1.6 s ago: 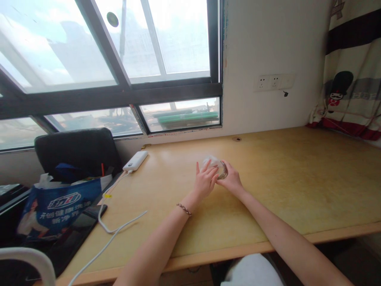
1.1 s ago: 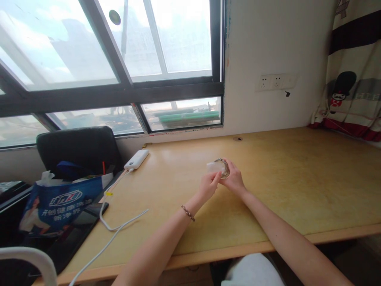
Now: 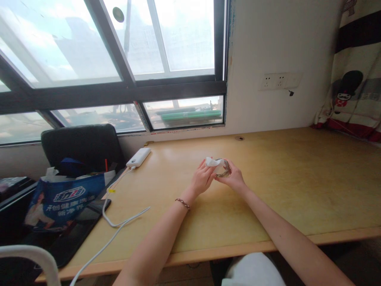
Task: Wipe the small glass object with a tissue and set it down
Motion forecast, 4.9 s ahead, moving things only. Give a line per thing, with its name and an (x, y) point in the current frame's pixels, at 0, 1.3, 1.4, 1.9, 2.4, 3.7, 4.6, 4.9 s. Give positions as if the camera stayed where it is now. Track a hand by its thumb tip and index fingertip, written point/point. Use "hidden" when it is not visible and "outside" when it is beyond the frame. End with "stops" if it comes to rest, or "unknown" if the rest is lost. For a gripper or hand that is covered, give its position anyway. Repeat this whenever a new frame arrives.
white tissue: (214, 164) (217, 168) (220, 169) (214, 166) (215, 167) (210, 164) (219, 165) (221, 166)
left hand: (215, 174)/(220, 164) (227, 176)/(228, 165) (226, 175)/(230, 168) (219, 178)/(222, 172) (219, 175)/(219, 183) (215, 169)/(218, 163) (224, 184)/(229, 172) (226, 186)/(231, 172)
right hand: (216, 177)/(221, 161) (224, 172)/(223, 158) (225, 171)/(226, 156) (219, 177)/(224, 159) (216, 179)/(222, 162) (220, 171)/(231, 155) (223, 172)/(228, 157) (220, 177)/(218, 166)

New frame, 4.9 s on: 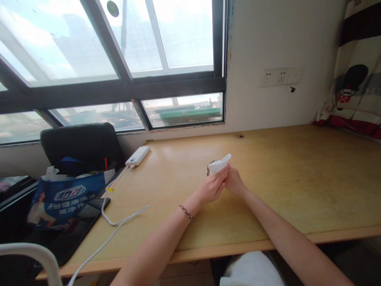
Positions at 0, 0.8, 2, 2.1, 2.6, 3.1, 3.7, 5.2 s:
small round glass ashtray: (214, 168) (219, 166) (220, 162) (223, 160) (264, 145) (268, 145) hidden (267, 146)
white tissue: (220, 164) (209, 170) (214, 175) (216, 176) (216, 174) (216, 174) (217, 174) (222, 179)
left hand: (224, 185)/(230, 171) (208, 162)/(216, 165) (212, 169)/(216, 170) (213, 170)/(216, 171) (214, 172)/(215, 171) (214, 171)/(215, 170) (212, 170)/(214, 169) (213, 171)/(216, 175)
right hand: (218, 176)/(217, 165) (216, 176)/(224, 157) (221, 173)/(219, 170) (223, 170)/(222, 167) (263, 152)/(264, 149) (268, 151)/(268, 149) unknown

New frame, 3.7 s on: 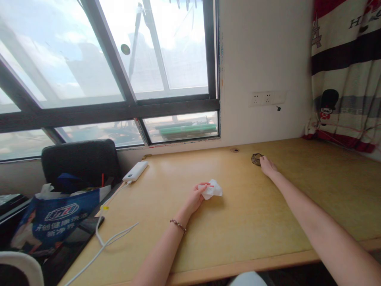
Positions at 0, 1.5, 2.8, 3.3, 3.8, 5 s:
white tissue: (212, 189) (217, 195) (216, 190) (214, 186) (214, 190) (222, 184)
left hand: (207, 186)/(209, 185) (208, 186)/(211, 190) (209, 186)/(213, 193) (208, 187)/(209, 191) (205, 191)/(208, 187) (208, 194)/(212, 194)

